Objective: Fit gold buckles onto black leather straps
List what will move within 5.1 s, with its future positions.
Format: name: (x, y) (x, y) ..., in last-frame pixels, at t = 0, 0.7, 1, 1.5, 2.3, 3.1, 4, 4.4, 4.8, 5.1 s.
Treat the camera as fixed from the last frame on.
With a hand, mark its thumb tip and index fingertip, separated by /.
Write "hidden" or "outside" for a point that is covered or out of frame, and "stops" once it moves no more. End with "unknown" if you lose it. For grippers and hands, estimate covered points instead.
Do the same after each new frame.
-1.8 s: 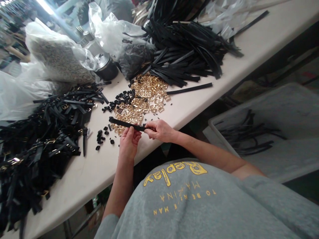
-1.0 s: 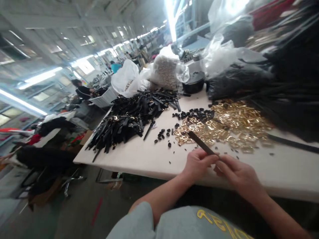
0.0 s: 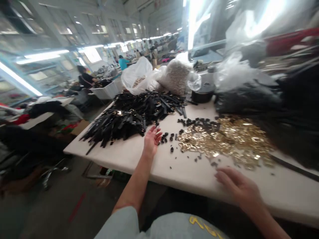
black leather strap: (297, 169) (284, 168) (287, 167) (219, 182) (214, 182) (212, 182) (208, 183) (214, 183) (222, 191) (213, 187)
left hand: (155, 128)/(154, 126) (188, 157)/(187, 151) (190, 158)/(189, 153) (207, 171)/(203, 160) (214, 181)/(210, 167) (228, 200)/(225, 199) (230, 200)/(233, 197) (218, 185)/(210, 175) (222, 188)/(213, 181) (218, 188)/(211, 177)
right hand: (216, 172)/(215, 171) (312, 171)/(309, 169) (313, 176)/(308, 176) (250, 196)/(241, 200) (229, 199)/(228, 200) (243, 207)/(238, 193) (234, 202)/(233, 204) (240, 201)/(238, 203) (230, 200)/(227, 193) (219, 193)/(218, 192)

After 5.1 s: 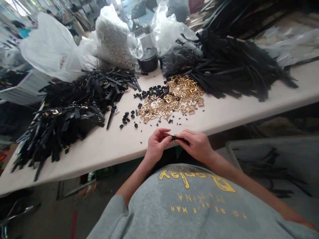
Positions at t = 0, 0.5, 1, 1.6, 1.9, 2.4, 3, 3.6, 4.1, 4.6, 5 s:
black leather strap: (177, 138) (176, 136) (176, 134) (176, 130) (179, 127) (177, 131) (175, 136) (171, 136) (177, 128) stops
small black keeper loop: hidden hidden (144, 125) (169, 127) (169, 127) (170, 130) (173, 135) hidden hidden hidden hidden
gold buckle: hidden hidden hidden hidden hidden hidden hidden hidden hidden (147, 114) (141, 125)
left hand: (173, 137)/(169, 132) (138, 128)/(142, 125) (145, 128)/(145, 123) (172, 130)/(166, 126) (172, 128)/(168, 125) (172, 130)/(168, 127) (175, 137)/(171, 136) (168, 135)/(165, 136) (143, 118)/(142, 118) (145, 117)/(147, 115) (139, 127)/(141, 128)
right hand: (176, 140)/(176, 140) (175, 137)/(175, 140) (175, 134)/(175, 136) (178, 131)/(178, 133) (180, 128)/(180, 131) (178, 132)/(179, 135) (177, 135)/(172, 129) (171, 137)/(173, 140) (177, 129)/(179, 134) stops

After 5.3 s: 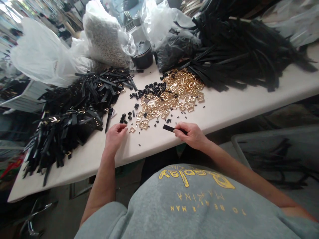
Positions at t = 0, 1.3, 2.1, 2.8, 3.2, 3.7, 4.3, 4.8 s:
black leather strap: (174, 130) (170, 125) (175, 126) (173, 132) (176, 132) (170, 130) (170, 129) (173, 128)
gold buckle: (132, 130) (159, 123) (170, 125) (170, 129) (173, 128) (164, 128) (169, 127) (174, 127)
left hand: (128, 129)/(127, 127) (158, 124)/(152, 122) (170, 128)/(164, 123) (172, 130)/(166, 126) (172, 131)/(168, 127) (165, 126)/(161, 124) (169, 129)/(165, 126) (167, 131)/(167, 127)
right hand: (174, 131)/(176, 135) (169, 128)/(168, 128) (171, 128)/(170, 129) (167, 135)/(173, 137) (170, 133)/(179, 138) (173, 134)/(177, 139) (171, 133)/(172, 135) (174, 129)/(179, 133)

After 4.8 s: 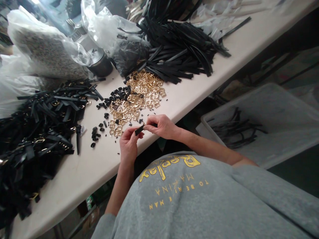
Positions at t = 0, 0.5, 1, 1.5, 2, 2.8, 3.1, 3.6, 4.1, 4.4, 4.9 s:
black leather strap: (143, 127) (143, 131) (135, 118) (130, 111) (126, 109) (125, 117) (124, 118) (130, 123) (126, 120) (124, 123) (123, 127)
gold buckle: (144, 125) (141, 132) (132, 127) (133, 120) (134, 122) (134, 127) (137, 128) hidden hidden hidden hidden
small black keeper loop: hidden hidden hidden hidden (98, 132) (124, 129) (127, 127) (136, 130) stops
left hand: (137, 131)/(138, 128) (142, 134)/(140, 133) (133, 128)/(133, 130) (137, 126)/(138, 126) (104, 131)/(103, 129) (124, 128)/(122, 127) (126, 128)/(126, 125) (136, 133)/(133, 128) (136, 132)/(136, 130) (128, 129)/(128, 129) (133, 129)/(132, 128)
right hand: (144, 128)/(149, 129) (144, 130)/(148, 131) (136, 119)/(140, 120) (129, 124)/(129, 125) (131, 122)/(134, 125) (132, 128)/(136, 131) (134, 130)/(139, 133) (139, 132)/(142, 134) (135, 132)/(138, 134) (138, 129)/(140, 133) (139, 130)/(144, 134)

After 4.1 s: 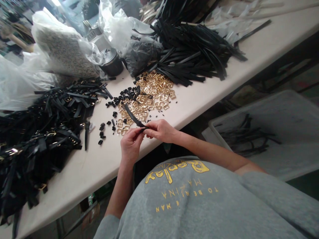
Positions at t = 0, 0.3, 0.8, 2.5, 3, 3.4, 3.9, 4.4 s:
black leather strap: (136, 120) (133, 123) (132, 127) hidden hidden hidden hidden hidden
black leather strap: hidden hidden hidden hidden hidden (193, 78) (142, 123) (146, 139)
left hand: (144, 133)/(144, 130) (137, 130)/(136, 129) (142, 129)/(140, 128) (102, 141)/(97, 139) unknown
right hand: (144, 133)/(146, 135) (146, 130)/(148, 134) (148, 131)/(152, 136) (151, 122)/(150, 124) (172, 80)/(173, 79) (174, 79)/(173, 80) (160, 121)/(164, 125) (163, 139)/(162, 138)

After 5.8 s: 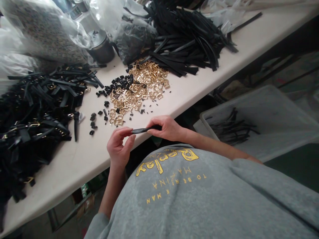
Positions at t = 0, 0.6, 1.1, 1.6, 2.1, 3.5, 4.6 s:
black leather strap: (147, 129) (141, 129) (146, 121) (149, 117) (149, 118) (143, 126) (149, 134)
small black keeper loop: hidden hidden hidden hidden (94, 115) (136, 127) hidden
left hand: (133, 135)/(128, 131) (133, 129)/(129, 122) (107, 133)/(108, 131) (91, 126)/(91, 127) (94, 116)/(93, 115) (135, 125)/(132, 126) (147, 136)/(145, 132)
right hand: (148, 131)/(148, 131) (140, 131)/(138, 130) (144, 122)/(146, 125) (149, 117)/(150, 120) (149, 118)/(150, 121) (145, 127)/(149, 129) (147, 132)/(142, 124)

